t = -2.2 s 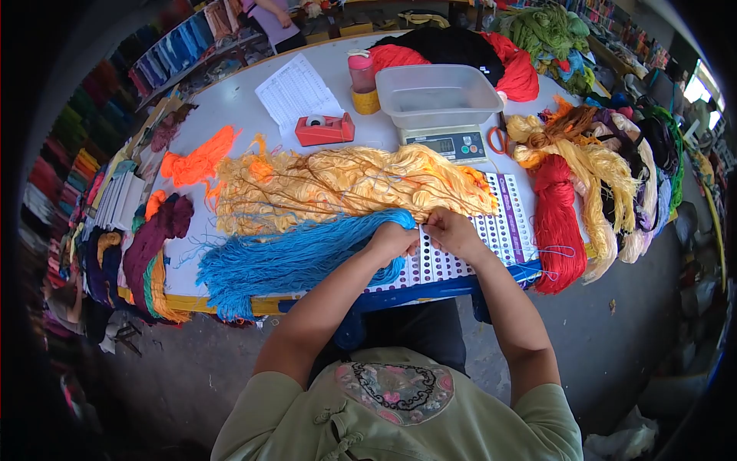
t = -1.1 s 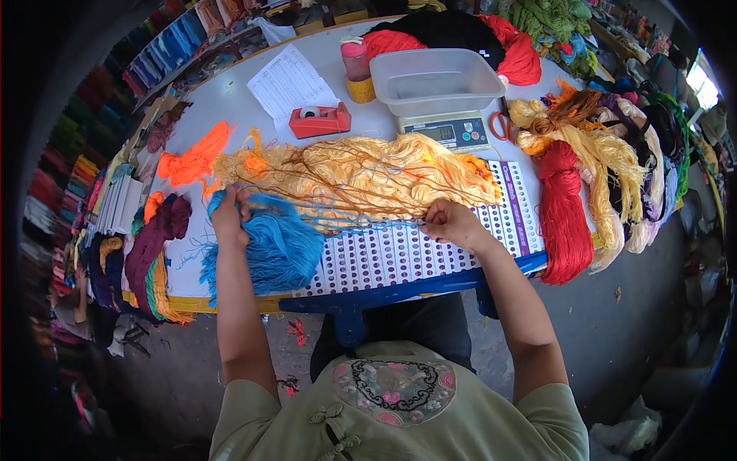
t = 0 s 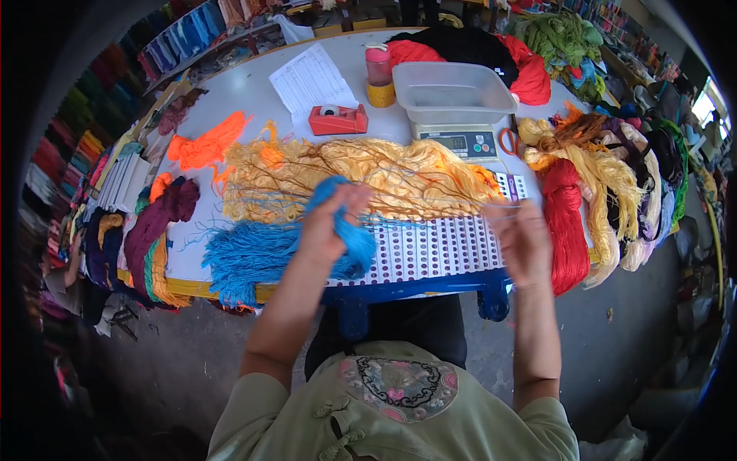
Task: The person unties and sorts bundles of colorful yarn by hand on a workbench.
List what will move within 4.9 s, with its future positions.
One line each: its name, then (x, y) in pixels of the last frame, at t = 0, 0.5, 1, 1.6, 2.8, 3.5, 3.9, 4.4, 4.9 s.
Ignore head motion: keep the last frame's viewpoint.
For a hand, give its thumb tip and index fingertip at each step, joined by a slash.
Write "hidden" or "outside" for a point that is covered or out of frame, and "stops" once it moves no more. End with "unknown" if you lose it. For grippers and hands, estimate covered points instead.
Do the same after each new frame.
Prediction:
blue yarn bundle: (282, 247) (310, 239) (320, 240) (329, 239) (322, 232) (292, 249) (311, 245) (315, 239) (319, 231)
left hand: (341, 187)/(349, 185) (434, 219)/(431, 223) (440, 222)/(438, 230) (439, 211)/(446, 217) (304, 166)/(311, 171) (360, 169)/(388, 170) (422, 195)/(437, 186) (422, 188)/(439, 187) (285, 169)/(298, 163)
right hand: (521, 210)/(516, 208) (466, 220)/(465, 217) (451, 221)/(453, 218) (455, 224)/(457, 222) (447, 221)/(451, 223) (426, 215)/(426, 210) (426, 215)/(426, 213) (433, 206)/(432, 203) (611, 201)/(607, 198)

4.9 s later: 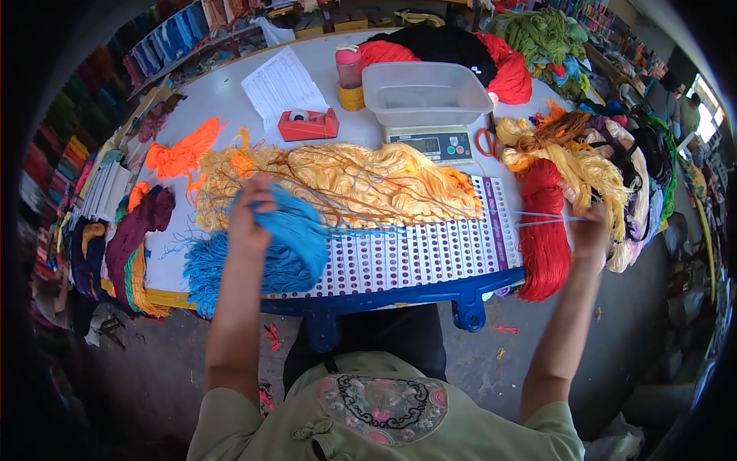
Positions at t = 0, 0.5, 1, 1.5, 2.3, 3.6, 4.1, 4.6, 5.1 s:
blue yarn bundle: (283, 242) (293, 249) (296, 250) (296, 253) (265, 254) (278, 258) (282, 258) (283, 258) (289, 247)
left hand: (248, 179)/(261, 172) (419, 231)/(414, 236) (419, 233)/(418, 240) (424, 229)/(437, 226) (258, 187)/(272, 189) (392, 223)/(401, 218) (398, 225)/(406, 217) (396, 223)/(405, 214) (260, 187)/(276, 183)
right hand: (595, 203)/(591, 200) (432, 226)/(434, 227) (429, 228)/(436, 227) (427, 232)/(428, 228) (424, 235)/(429, 232) (406, 238)/(403, 235) (416, 233)/(413, 234) (423, 230)/(420, 230) (630, 236)/(626, 233)

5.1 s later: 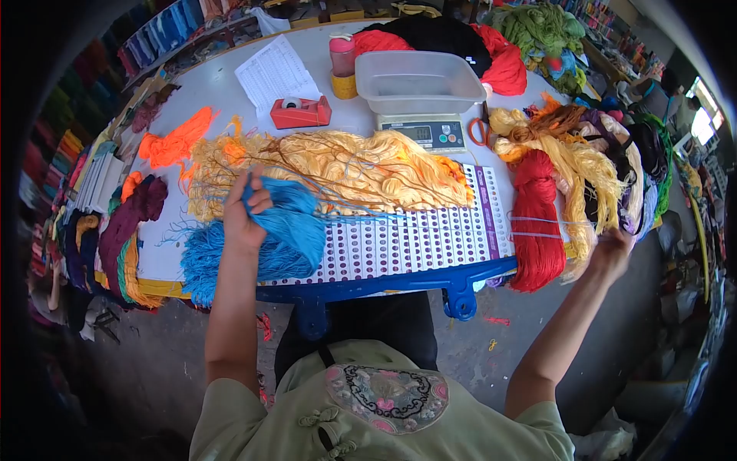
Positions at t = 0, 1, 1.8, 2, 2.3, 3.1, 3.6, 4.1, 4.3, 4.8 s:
blue yarn bundle: (279, 233) (289, 239) (302, 235) (293, 235) (290, 215) (277, 247) (274, 245) (272, 232) (295, 235) (286, 241)
left hand: (250, 173)/(267, 169) (420, 222)/(418, 221) (437, 227)/(436, 233) (420, 216)/(416, 215) (262, 145)/(269, 147) (389, 198)/(409, 192) (370, 189)/(382, 188) (361, 178)/(371, 176) (429, 218)/(428, 222) (431, 218)/(429, 223)
right hand: (623, 229)/(620, 225) (433, 212)/(438, 210) (433, 215)/(429, 211) (433, 218)/(427, 214) (425, 210)/(431, 218) (395, 224)/(396, 221) (439, 222)/(440, 219) (534, 199)/(526, 194) (446, 211)/(447, 211) (443, 215)/(444, 214)

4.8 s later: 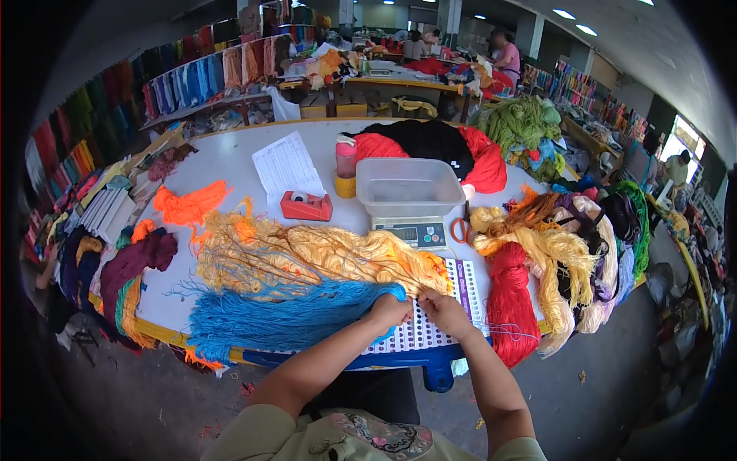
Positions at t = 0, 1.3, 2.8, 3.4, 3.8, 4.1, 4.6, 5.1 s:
blue yarn bundle: (288, 316) (299, 319) (277, 315) (240, 307) (284, 302) (298, 316) stops
left hand: (413, 305)/(412, 310) (423, 304)/(421, 299) (371, 277)/(387, 273) (198, 234)/(199, 234) (393, 283)/(396, 285) (423, 308)/(420, 310) (427, 306)/(422, 314) (425, 298)/(430, 300)
right hand: (424, 303)/(425, 302) (425, 302)/(421, 292) (380, 297)/(381, 296) (610, 319)/(607, 317) (445, 295)/(444, 295) (435, 302)/(434, 302) (433, 300)/(437, 300) (431, 303)/(431, 301)

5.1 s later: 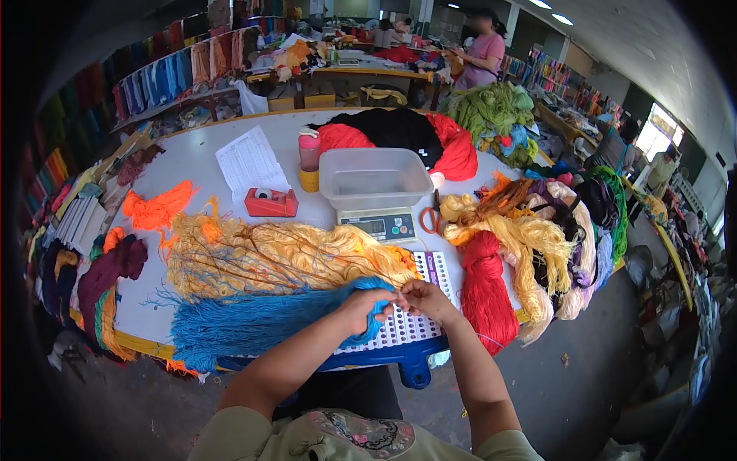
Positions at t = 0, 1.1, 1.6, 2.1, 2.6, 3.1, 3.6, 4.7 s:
blue yarn bundle: (271, 320) (229, 319) (249, 323) (266, 315) (273, 316) (282, 313) (281, 317) (244, 323)
left hand: (395, 294)/(400, 296) (290, 265)/(313, 261) (341, 281)/(363, 276) (270, 255)/(284, 254) (394, 293)/(396, 299) (405, 297)/(405, 301) (395, 280)/(400, 286) (300, 250)/(324, 248)
right hand: (402, 298)/(402, 296) (387, 297)/(389, 295) (350, 300)/(351, 297) (521, 270)/(516, 271) (425, 290)/(425, 287) (413, 296)/(416, 293) (413, 297)/(417, 300) (402, 297)/(405, 297)

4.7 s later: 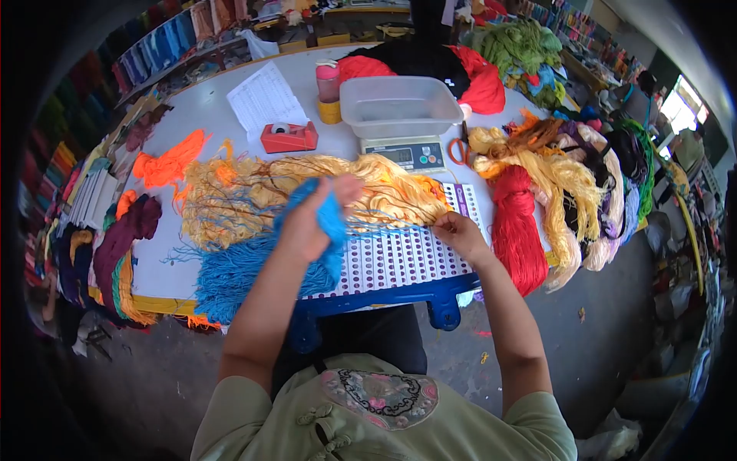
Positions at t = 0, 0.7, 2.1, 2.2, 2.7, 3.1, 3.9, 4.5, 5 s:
blue yarn bundle: (263, 263) (272, 264) (316, 252) (315, 252) (299, 259) (294, 239) (293, 262) (294, 261) (308, 253)
left hand: (324, 176)/(350, 175) (362, 195)/(373, 206) (444, 224)/(440, 233) (444, 221)/(446, 228) (413, 207)/(411, 212) (296, 159)/(306, 174) (407, 203)/(430, 205) (405, 198)/(426, 198) (311, 173)/(325, 174)
right hand: (433, 230)/(435, 230) (488, 205)/(487, 208) (455, 228)/(457, 228) (454, 231)/(455, 230) (450, 227)/(449, 228) (448, 229)/(449, 230) (412, 216)/(411, 215) (429, 216)/(423, 220) (574, 221)/(571, 224)

